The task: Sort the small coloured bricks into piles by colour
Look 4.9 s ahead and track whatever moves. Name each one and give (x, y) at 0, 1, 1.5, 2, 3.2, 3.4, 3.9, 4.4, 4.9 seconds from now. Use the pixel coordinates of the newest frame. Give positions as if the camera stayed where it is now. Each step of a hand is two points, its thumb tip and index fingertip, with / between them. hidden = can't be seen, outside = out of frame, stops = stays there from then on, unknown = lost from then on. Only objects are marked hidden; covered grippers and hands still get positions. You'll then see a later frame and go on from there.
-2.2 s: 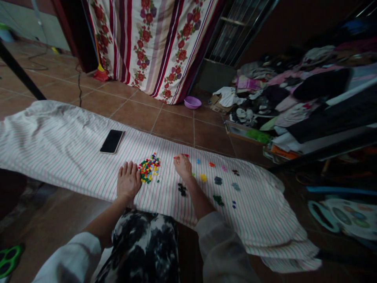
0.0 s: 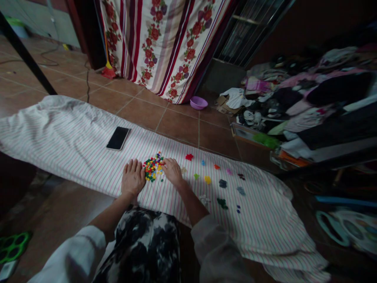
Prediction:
small red brick: hidden hidden hidden hidden hidden hidden (162, 164) (161, 164) (192, 158)
right hand: (163, 166)/(161, 165) (190, 158)/(186, 156) unknown

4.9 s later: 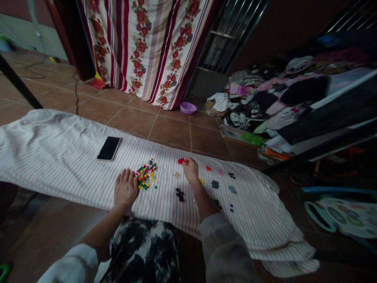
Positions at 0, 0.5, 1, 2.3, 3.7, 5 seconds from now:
left hand: (136, 179)/(134, 173) (136, 179)/(134, 173) (136, 179)/(133, 172) (135, 179)/(133, 173) (140, 202)/(129, 185) (142, 202)/(132, 184)
right hand: (184, 163)/(183, 162) (186, 165)/(183, 160) (179, 162)/(174, 160) (155, 171)/(150, 170) (211, 192)/(207, 188) (174, 181)/(170, 180)

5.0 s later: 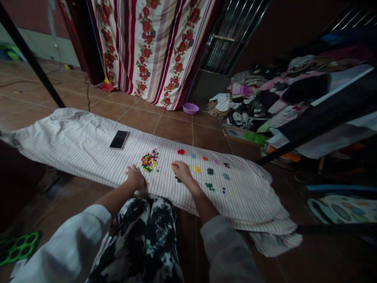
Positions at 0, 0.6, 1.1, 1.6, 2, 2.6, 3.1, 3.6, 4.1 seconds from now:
small light blue brick: hidden hidden (159, 161) (170, 159) (192, 156) (195, 156) hidden hidden hidden
right hand: (174, 166)/(171, 166) (156, 164)/(157, 164) (159, 164)/(159, 162) (171, 160)/(170, 158) (192, 157)/(190, 155) (197, 158)/(195, 155) (185, 156)/(182, 153) (154, 166)/(150, 165) (153, 164)/(150, 164)

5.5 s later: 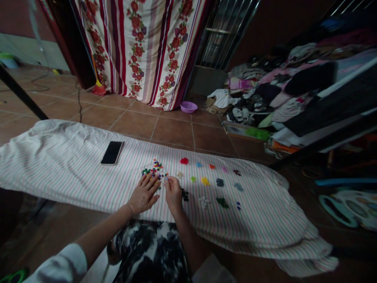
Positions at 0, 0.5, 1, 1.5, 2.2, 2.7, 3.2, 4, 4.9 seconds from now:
left hand: (158, 195)/(161, 183) (161, 179)/(161, 170) (162, 169)/(162, 164) (150, 193)/(146, 174) (157, 188)/(160, 174) (151, 190)/(151, 176) (156, 179)/(159, 168) (157, 187)/(162, 177) (163, 181)/(166, 171)
right hand: (167, 180)/(167, 178) (204, 166)/(199, 164) (188, 168)/(183, 163) (157, 176)/(158, 170) (161, 174)/(158, 169) (154, 181)/(157, 171) (160, 178)/(162, 170) (161, 178)/(163, 170) (167, 178)/(166, 169)

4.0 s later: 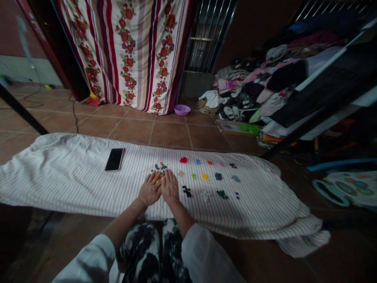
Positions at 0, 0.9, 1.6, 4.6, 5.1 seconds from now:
small dark blue brick: hidden hidden hidden (165, 166) (174, 168)
left hand: (161, 187)/(164, 177) (166, 181)/(168, 171) (162, 196)/(164, 183) unknown
right hand: (164, 178)/(165, 171) (170, 177)/(168, 170) (165, 179)/(163, 170) (166, 168)/(164, 169) (174, 169)/(172, 167)

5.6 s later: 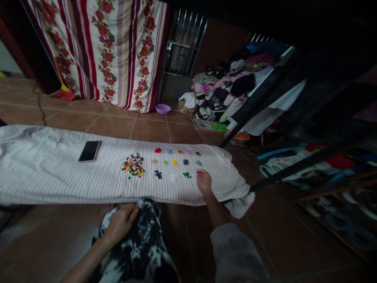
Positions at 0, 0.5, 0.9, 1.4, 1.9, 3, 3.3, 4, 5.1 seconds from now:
small dark blue brick: (174, 165) (200, 175) (199, 175) hidden hidden hidden hidden hidden hidden
small dark blue brick: hidden hidden hidden hidden hidden (143, 158) (160, 163) (201, 175) (202, 175)
left hand: (137, 208)/(136, 217) (133, 214)/(132, 221) (128, 205)/(127, 208) (129, 185)/(125, 174) (124, 170)/(121, 163) (122, 169)/(121, 164) stops

